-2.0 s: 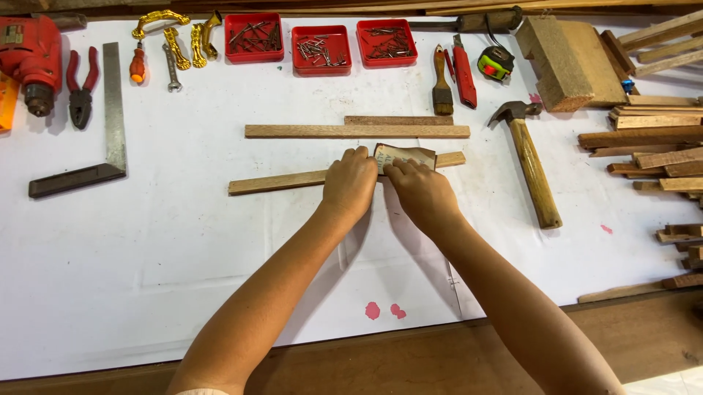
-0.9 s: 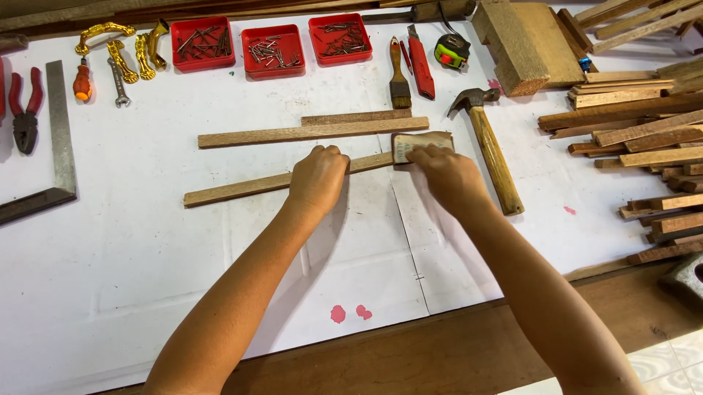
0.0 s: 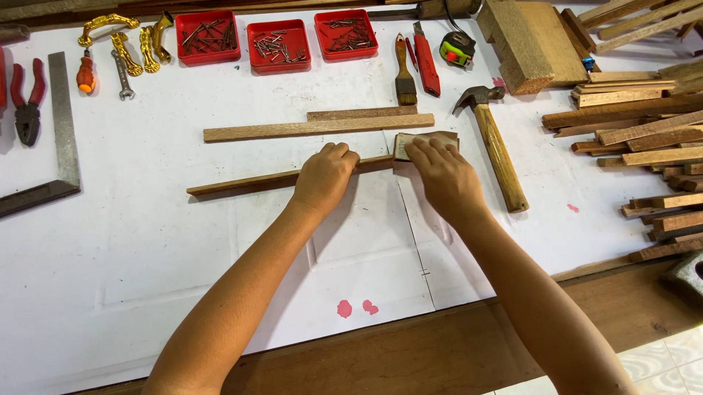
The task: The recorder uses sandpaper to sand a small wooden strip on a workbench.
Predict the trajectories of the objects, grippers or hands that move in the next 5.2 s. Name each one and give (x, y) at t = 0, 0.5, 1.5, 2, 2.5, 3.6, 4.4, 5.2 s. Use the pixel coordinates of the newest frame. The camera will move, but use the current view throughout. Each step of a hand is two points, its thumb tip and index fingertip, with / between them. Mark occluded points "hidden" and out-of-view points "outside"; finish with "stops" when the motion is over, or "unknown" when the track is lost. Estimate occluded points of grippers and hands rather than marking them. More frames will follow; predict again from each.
thin wooden strip: (319, 173) (316, 174) (313, 172) (315, 170) (314, 170) (328, 166) (329, 165) (338, 171)
folded piece of sandpaper: (426, 147) (398, 156) (383, 154) (356, 158) (331, 164) (287, 169) (243, 174) (308, 174)
left hand: (346, 165)/(350, 164) (353, 170)/(354, 166) (304, 178)/(298, 172) (306, 178)/(300, 172) (290, 182)/(282, 179) (228, 187)/(222, 183) (216, 173)/(198, 159) (275, 186)/(265, 182)
right hand: (425, 163)/(411, 144) (398, 174)/(383, 155) (380, 171)/(368, 150) (360, 177)/(340, 158) (331, 183)/(316, 162) (288, 183)/(270, 167) (246, 189)/(223, 175) (312, 189)/(292, 174)

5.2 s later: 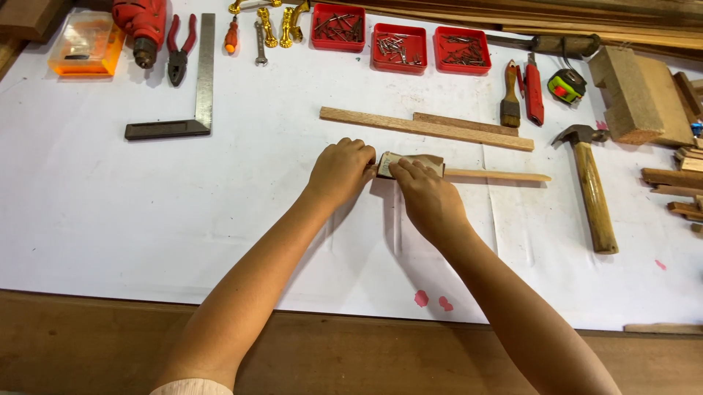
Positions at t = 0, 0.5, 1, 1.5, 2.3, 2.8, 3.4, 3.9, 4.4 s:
folded piece of sandpaper: (411, 168) (426, 166) (470, 161) (431, 166) (482, 167) (530, 172) (532, 171) (533, 172) (523, 170)
left hand: (375, 172)/(367, 167) (388, 171)/(384, 160) (390, 175)/(389, 166) (385, 174)/(384, 167) (445, 175)/(438, 169) (471, 177)/(470, 170) (485, 180)/(481, 173) (487, 180)/(480, 173) (458, 178)/(449, 169)
right hand: (411, 183)/(395, 165) (426, 179)/(413, 162) (468, 178)/(455, 161) (433, 184)/(416, 163) (481, 186)/(468, 165) (519, 187)/(513, 165) (522, 185)/(515, 166) (521, 188)/(514, 168) (513, 186)/(506, 163)

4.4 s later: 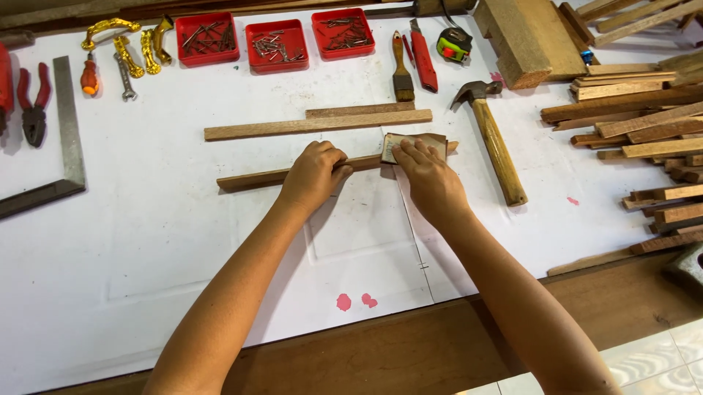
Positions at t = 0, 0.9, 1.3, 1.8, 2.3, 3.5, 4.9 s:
folded piece of sandpaper: (414, 149) (351, 159) (365, 156) (327, 166) (351, 159) (268, 172) (246, 163)
left hand: (353, 172)/(344, 165) (298, 182)/(293, 175) (300, 184)/(294, 177) (297, 177)/(298, 175) (304, 180)/(299, 173) (228, 187)/(202, 163) (235, 175)/(233, 157)
right hand: (410, 167)/(397, 146) (358, 176)/(333, 158) (375, 171)/(348, 157) (332, 185)/(307, 168) (358, 175)/(331, 162) (282, 190)/(248, 176) (256, 177)/(223, 163)

